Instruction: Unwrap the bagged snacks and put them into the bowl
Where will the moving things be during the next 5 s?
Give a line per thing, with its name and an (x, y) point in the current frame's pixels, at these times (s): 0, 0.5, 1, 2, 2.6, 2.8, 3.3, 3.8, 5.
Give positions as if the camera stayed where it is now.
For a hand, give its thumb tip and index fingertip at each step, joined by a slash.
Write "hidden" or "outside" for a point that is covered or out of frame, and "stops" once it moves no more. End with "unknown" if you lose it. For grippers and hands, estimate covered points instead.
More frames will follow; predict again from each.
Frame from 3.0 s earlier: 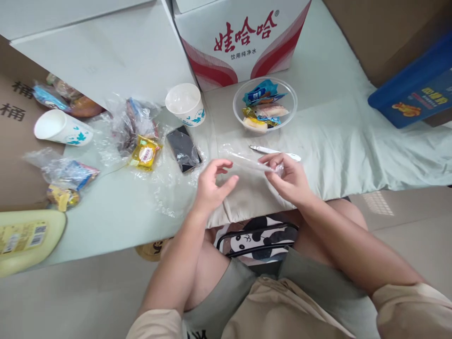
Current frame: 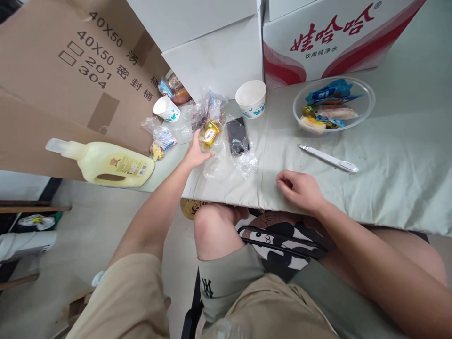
yellow cake packet: (209, 135) (212, 129) (273, 152) (277, 163) (283, 166) (284, 167) (293, 155) (283, 152) (281, 152)
clear plastic wrap: (214, 153) (214, 139) (268, 159) (283, 170) (284, 173) (285, 173) (297, 162) (280, 161) (278, 163)
left hand: (215, 155)/(201, 130) (209, 129)/(201, 131) (269, 152)/(261, 156) (273, 159)/(271, 147) (281, 159)/(286, 151) (279, 157)/(282, 147) (298, 178)/(293, 155) (289, 163)/(273, 138) (284, 168)/(275, 138)
right hand: (279, 183)/(278, 185) (280, 183)/(278, 185) (277, 183)/(286, 154) (299, 154)/(298, 164) (287, 166)/(282, 160) (288, 164)/(288, 161) (291, 166)/(305, 154) (286, 172)/(287, 166) (288, 171)/(276, 169)

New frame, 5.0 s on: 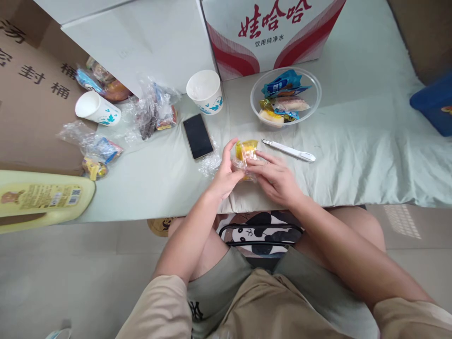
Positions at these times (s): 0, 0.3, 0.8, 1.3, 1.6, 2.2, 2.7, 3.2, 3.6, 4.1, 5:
yellow cake packet: (246, 154) (245, 149) (232, 144) (215, 140) (251, 150) (246, 159) (270, 157) (315, 121) (305, 66) (314, 60) (313, 112)
clear plastic wrap: (246, 164) (244, 158) (239, 151) (222, 145) (254, 161) (249, 169) (252, 174) (246, 160) (247, 160) stops
white utility knife: (290, 151) (290, 151) (283, 150) (262, 168) (287, 153) (296, 160) stops
left hand: (253, 170)/(238, 138) (250, 172)/(249, 158) (244, 160)/(239, 153) (232, 153)/(222, 144) (262, 173)/(237, 138) (244, 154)/(233, 150) (253, 169)/(249, 161) (230, 160)/(229, 158) (234, 155)/(233, 157) (236, 158)/(235, 159) (236, 160)/(237, 160)
right hand: (257, 173)/(244, 172) (256, 176)/(241, 171) (284, 157)/(282, 153) (265, 169)/(262, 175) (290, 156)/(287, 150) (262, 186)/(257, 188) (262, 171)/(266, 160) (307, 135)/(322, 110) (285, 101)/(277, 103) (262, 82)/(264, 100) (258, 83)/(272, 100)

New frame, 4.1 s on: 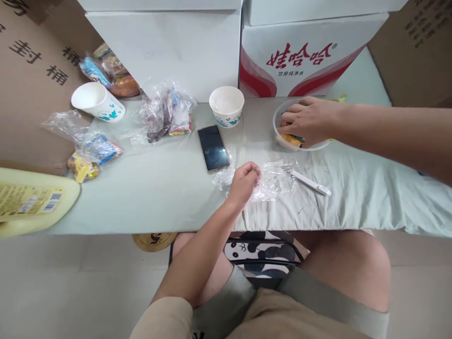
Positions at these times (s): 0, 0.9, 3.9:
yellow cake packet: (338, 100) (332, 142) (305, 133)
clear plastic wrap: (272, 180) (273, 181) (251, 197)
left hand: (258, 175)/(258, 176) (257, 176)/(260, 178) (247, 176)/(251, 179)
right hand: (285, 108)/(286, 124) (281, 108)/(292, 125) (185, 168)/(194, 177)

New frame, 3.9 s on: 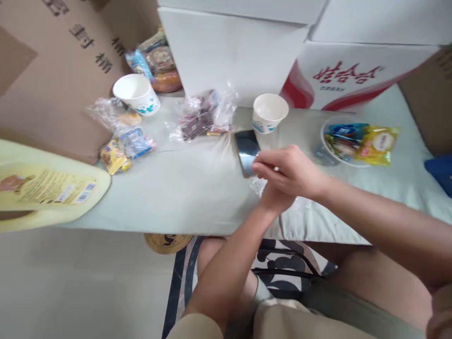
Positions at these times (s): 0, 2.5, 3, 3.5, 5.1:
clear plastic wrap: (300, 203) hidden hidden (282, 169) (338, 191)

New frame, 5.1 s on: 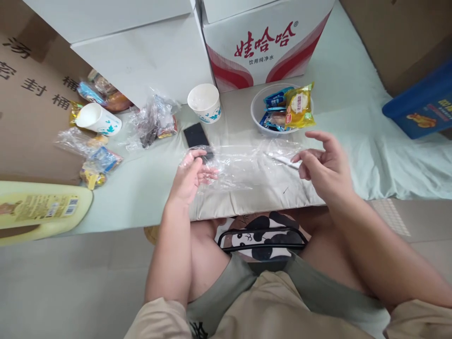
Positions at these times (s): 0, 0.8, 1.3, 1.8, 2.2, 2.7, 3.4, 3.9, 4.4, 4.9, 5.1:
clear plastic wrap: (251, 166) (253, 172) (256, 173) (242, 190) (235, 197) (249, 158) (256, 186) (252, 166) (272, 203) (247, 162) (232, 176)
left hand: (204, 158)/(206, 156) (219, 175)/(214, 163) (208, 178)/(195, 181) (227, 164)/(220, 169) (211, 154)/(229, 158) (241, 163)/(242, 158) (241, 180)/(250, 182) (242, 170)/(242, 166) (242, 204)/(249, 207) (228, 180)/(224, 168) (229, 186)/(230, 176)
right hand: (295, 153)/(297, 138) (292, 157)/(290, 150) (311, 156)/(313, 165) unknown

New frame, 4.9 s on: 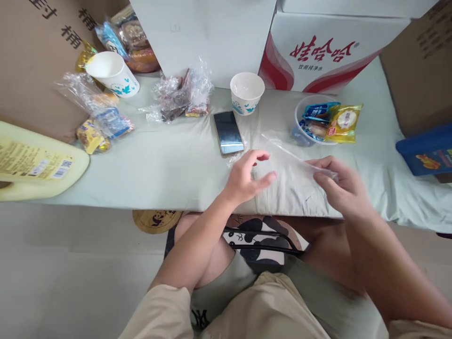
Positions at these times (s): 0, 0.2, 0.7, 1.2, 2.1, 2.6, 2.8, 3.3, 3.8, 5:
clear plastic wrap: (297, 160) (285, 170) (267, 79) hidden hidden hidden hidden hidden hidden hidden
black smartphone: (228, 133) (228, 133) (228, 133) (228, 133) (247, 147) (235, 136) stops
clear plastic wrap: (234, 160) (234, 160) (234, 160) (234, 160) (271, 162) (270, 164) (284, 147) (281, 166) (285, 157) (284, 152)
left hand: (278, 174)/(271, 161) (285, 180)/(277, 170) (223, 130)/(226, 141) (208, 125)/(209, 145) (248, 166)/(256, 150) (233, 160)/(245, 141) (263, 154)/(263, 156) (285, 165)/(287, 161) (274, 155)/(274, 158) (254, 156)/(249, 137)
right hand: (310, 173)/(312, 177) (292, 175)/(294, 178) (269, 89)/(275, 86) unknown

